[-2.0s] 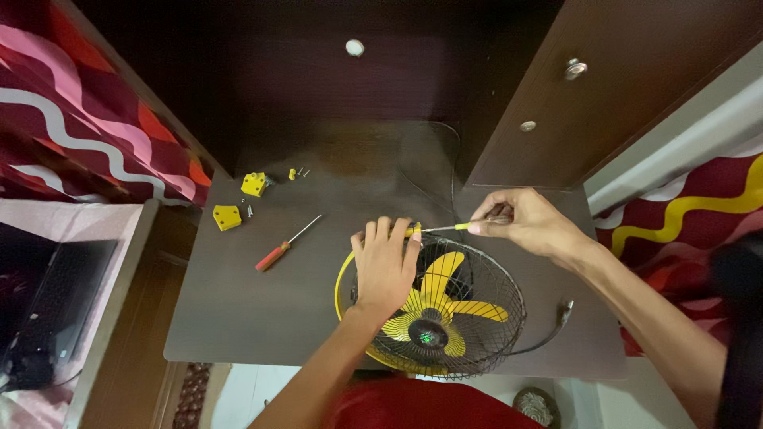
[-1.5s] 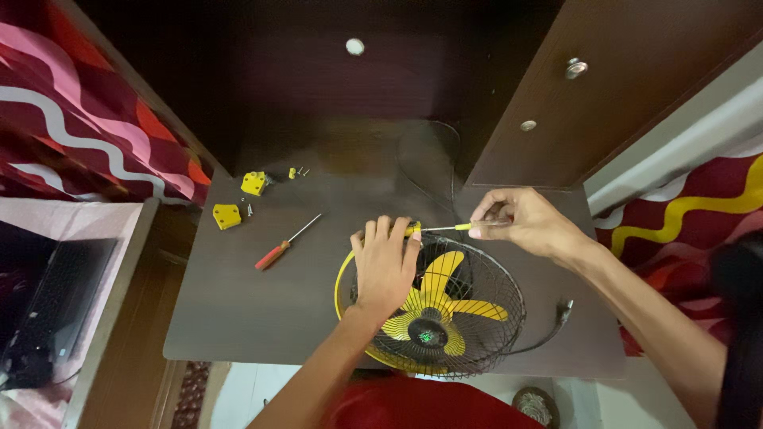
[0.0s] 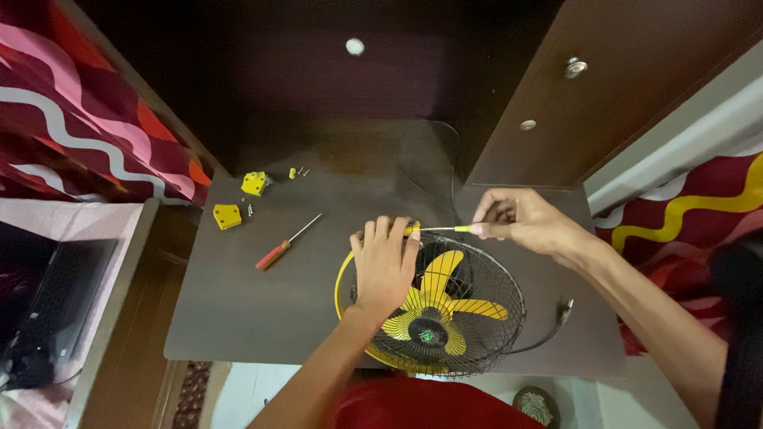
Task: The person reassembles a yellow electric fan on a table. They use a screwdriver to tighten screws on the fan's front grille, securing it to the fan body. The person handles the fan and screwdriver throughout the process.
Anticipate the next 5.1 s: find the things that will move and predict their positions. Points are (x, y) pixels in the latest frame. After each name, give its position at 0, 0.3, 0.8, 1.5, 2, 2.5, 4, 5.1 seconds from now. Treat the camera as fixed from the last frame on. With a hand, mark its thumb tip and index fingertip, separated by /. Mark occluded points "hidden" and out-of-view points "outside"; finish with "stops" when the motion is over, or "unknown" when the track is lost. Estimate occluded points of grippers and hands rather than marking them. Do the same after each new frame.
right hand: (473, 233)/(477, 230) (473, 235)/(476, 229) (475, 235)/(472, 225) (474, 211)/(471, 225) (474, 227)/(473, 223) (473, 231)/(472, 221) (474, 218)/(485, 235) (475, 229)/(477, 228)

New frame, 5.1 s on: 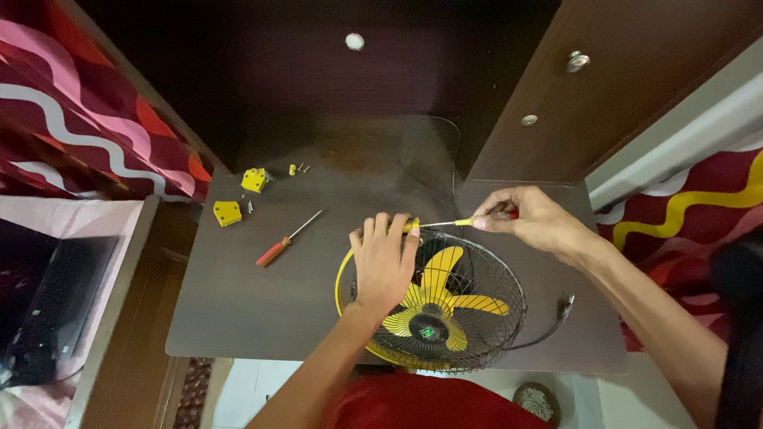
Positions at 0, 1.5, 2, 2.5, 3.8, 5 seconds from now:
right hand: (475, 227)/(477, 226) (477, 212)/(472, 218) (475, 221)/(477, 213) (475, 226)/(484, 213) (478, 216)/(483, 213) (475, 227)/(496, 215)

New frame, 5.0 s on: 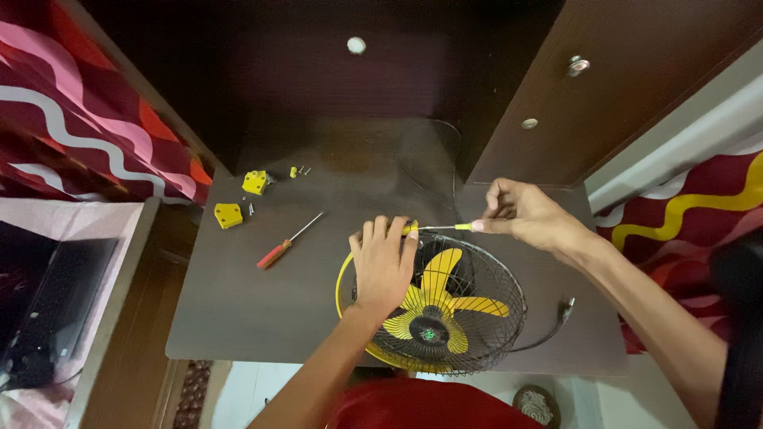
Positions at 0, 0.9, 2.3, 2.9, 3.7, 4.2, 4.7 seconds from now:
right hand: (475, 228)/(496, 216) (478, 231)/(506, 213) (472, 229)/(487, 221) (472, 231)/(494, 218) (473, 233)/(472, 228) stops

